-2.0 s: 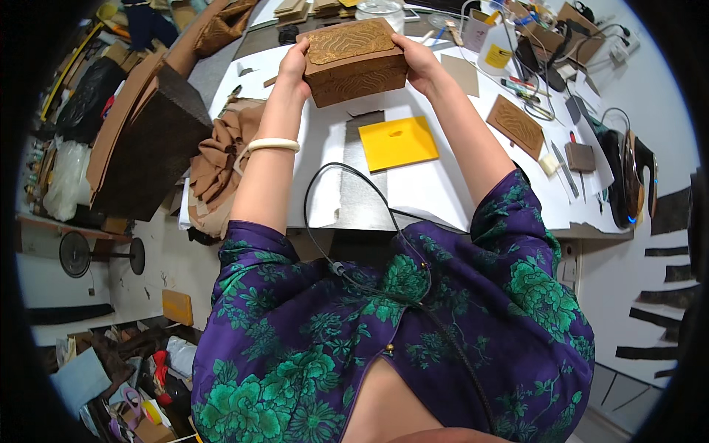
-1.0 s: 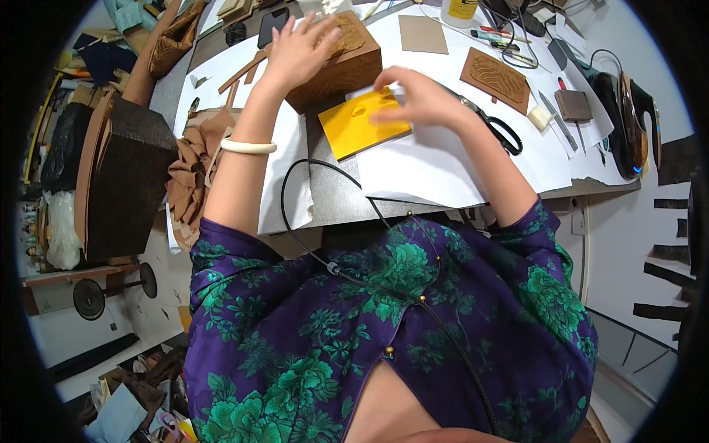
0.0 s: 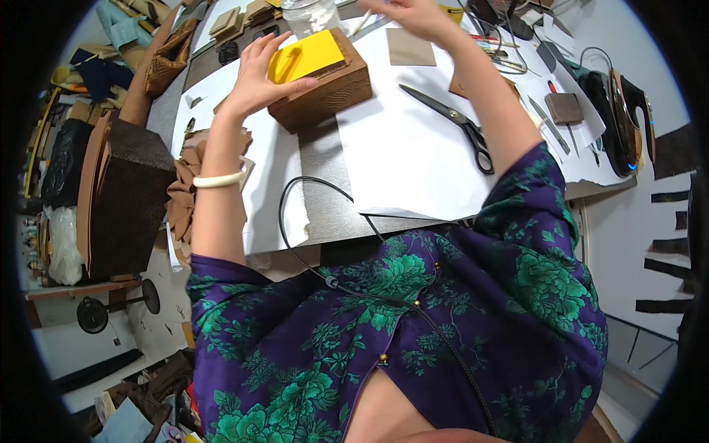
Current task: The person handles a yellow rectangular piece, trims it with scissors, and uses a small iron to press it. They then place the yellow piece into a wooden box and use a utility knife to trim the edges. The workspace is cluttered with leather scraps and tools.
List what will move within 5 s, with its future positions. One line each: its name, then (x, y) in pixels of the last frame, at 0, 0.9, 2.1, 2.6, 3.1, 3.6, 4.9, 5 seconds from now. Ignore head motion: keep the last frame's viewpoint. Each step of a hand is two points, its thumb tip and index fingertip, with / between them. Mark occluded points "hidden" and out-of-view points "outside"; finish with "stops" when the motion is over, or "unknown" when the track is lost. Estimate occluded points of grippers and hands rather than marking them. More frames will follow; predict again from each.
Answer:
yellow rectangular block: (307, 60) (311, 86) (319, 82) (328, 78) (327, 79) (318, 85) stops
left hand: (311, 91)/(287, 36) (304, 137)/(316, 59) (318, 129)/(326, 60) (318, 108)/(322, 56) (324, 124)/(328, 56) (368, 106)/(378, 90) (351, 68)/(371, 40) (345, 63)/(364, 37)
right hand: (361, 1)/outside (567, 120)/(566, 116) (397, 98)/(386, 120) (402, 93)/(401, 124) (395, 95)/(391, 127) (395, 91)/(393, 125) (393, 78)/(389, 115) (390, 81)/(386, 115)

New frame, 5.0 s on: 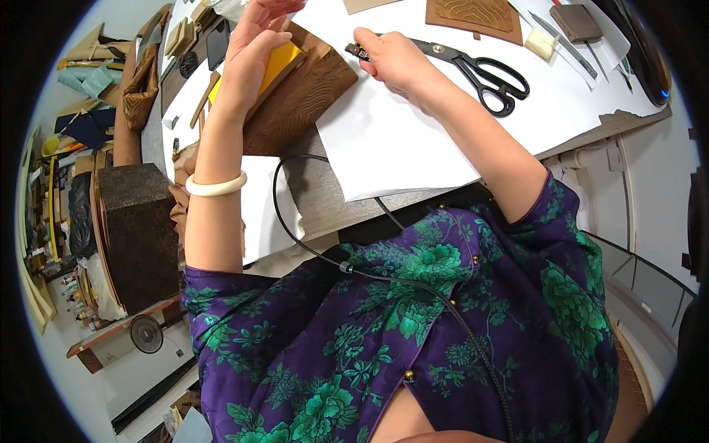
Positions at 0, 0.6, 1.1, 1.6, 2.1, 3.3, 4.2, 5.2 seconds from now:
brown patterned box: (294, 89) (294, 89) (294, 89) (294, 89) (294, 89) (294, 89) (294, 89) (267, 75)
yellow rectangular block: (266, 69) (266, 69) (266, 69) (266, 69) (266, 69) (266, 69) (266, 69) (231, 48)
black and yellow utility knife: (363, 54) (362, 53) (354, 46) (358, 53) (396, 42) (382, 60) (385, 19) (360, 54)
left hand: (284, 34)/outside (282, 38)/(304, 21) (290, 44)/(307, 17) (295, 43)/(315, 35) (321, 61)/(333, 54) (306, 43)/(327, 16) (276, 160)/(201, 98) (240, 117)/(213, 84)
right hand: (351, 34)/(362, 73) (353, 35)/(363, 72) (345, 36)/(366, 60) (349, 34)/(372, 70) (385, 12)/(392, 61) (357, 50)/(395, 74) (359, 18)/(373, 51) (354, 42)/(365, 74)

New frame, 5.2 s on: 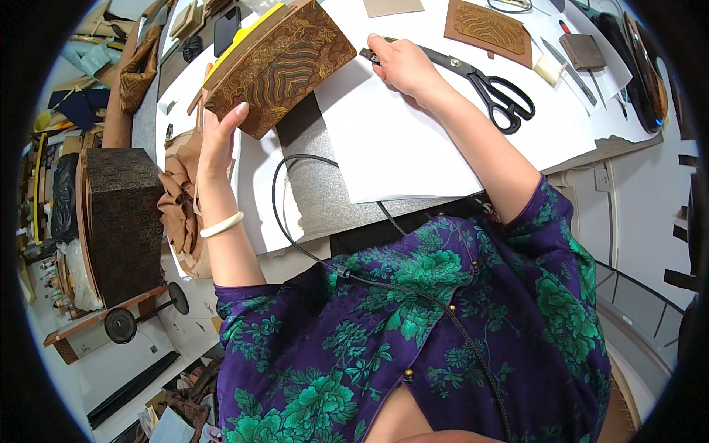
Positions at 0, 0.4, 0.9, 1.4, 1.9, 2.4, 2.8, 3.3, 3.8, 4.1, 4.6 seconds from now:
brown patterned box: (279, 66) (280, 65) (276, 62) (278, 66) (299, 84) (299, 84) (299, 84) (299, 84) (285, 75) (286, 70) (278, 73)
yellow rectangular block: (246, 33) (246, 33) (240, 31) (229, 53) (220, 75) (227, 60) (265, 54) (278, 63) (264, 54) (263, 49) (256, 55)
black and yellow utility knife: (373, 58) (372, 60) (370, 48) (378, 26) (383, 37) (389, 29) (390, 22) (378, 18) (355, 27) (348, 31) (351, 33)
left hand: (246, 106)/(218, 69) (243, 106)/(220, 70) (234, 100)/(222, 76) (241, 104)/(222, 64) (254, 129)/(210, 84) (249, 55)/(203, 62) (263, 89)/(256, 18) (271, 90)/(239, 27) (210, 98)/(224, 79) (236, 94)/(231, 81) (232, 99)/(225, 86)
right hand: (370, 45)/(375, 78) (360, 40)/(379, 79) (362, 23)/(359, 70) (368, 2)/(367, 45) (378, 17)/(373, 48) (385, 10)/(376, 40) (385, 2)/(374, 30) (351, 19)/(354, 37) (321, 56)/(328, 31) (317, 57)/(315, 25) (324, 45)/(324, 16)

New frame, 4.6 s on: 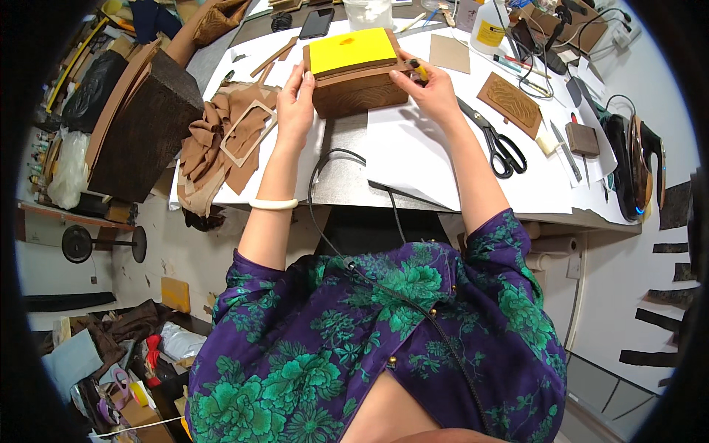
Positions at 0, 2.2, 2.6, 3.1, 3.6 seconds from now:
brown patterned box: (356, 74) (354, 101) (359, 73) (353, 78) (354, 81)
yellow rectangular block: (351, 52) (346, 71) (354, 50) (353, 57) (347, 58)
black and yellow utility knife: (419, 71) (429, 122) stops

